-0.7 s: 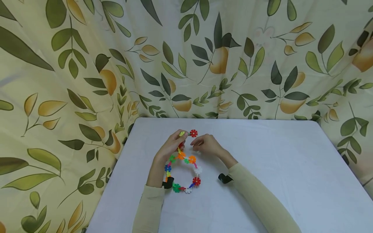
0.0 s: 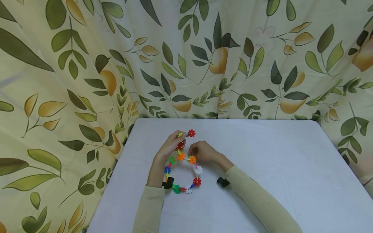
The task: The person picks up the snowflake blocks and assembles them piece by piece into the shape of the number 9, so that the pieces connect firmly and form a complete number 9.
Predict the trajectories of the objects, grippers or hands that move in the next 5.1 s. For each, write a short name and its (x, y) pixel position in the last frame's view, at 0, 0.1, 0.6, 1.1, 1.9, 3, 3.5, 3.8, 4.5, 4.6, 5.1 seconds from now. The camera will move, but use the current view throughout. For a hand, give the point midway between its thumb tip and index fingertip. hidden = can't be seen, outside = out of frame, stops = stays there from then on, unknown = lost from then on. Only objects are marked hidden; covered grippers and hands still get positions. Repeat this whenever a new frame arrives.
multicolored snowflake block assembly: (182, 166) (183, 166) (183, 168) (183, 168) (184, 169) (185, 170) (186, 170) (187, 171) (187, 171) stops
green snowflake block: (189, 158) (191, 155) (197, 137) (199, 135) (199, 136) (200, 138) (201, 136) (203, 139) (207, 144) (208, 144) (212, 147)
left hand: (193, 135) (193, 135) (195, 132) (196, 132) (197, 132) (198, 134) (199, 134) (201, 134) (197, 136) (194, 137) (181, 166)
right hand: (197, 156) (198, 154) (204, 138) (207, 136) (206, 137) (206, 139) (206, 136) (205, 133) (208, 137) (209, 137) (213, 139)

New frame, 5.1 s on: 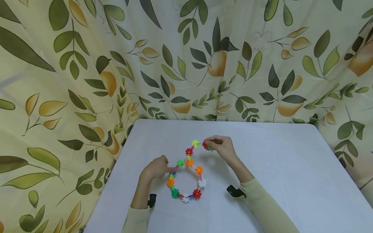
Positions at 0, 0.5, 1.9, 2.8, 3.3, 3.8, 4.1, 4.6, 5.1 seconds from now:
multicolored snowflake block assembly: (188, 173) (190, 173) (196, 140) (202, 134) (207, 133) (211, 135) (212, 139) stops
green snowflake block: (210, 149) (213, 151) (226, 149) (224, 155) (222, 158) (212, 162) (207, 165) (204, 161) (205, 161)
left hand: (179, 167) (181, 182) (181, 131) (186, 119) (195, 117) (203, 117) (208, 119) (211, 121) (210, 122)
right hand: (212, 141) (216, 143) (232, 140) (232, 151) (233, 154) (230, 154) (229, 154) stops

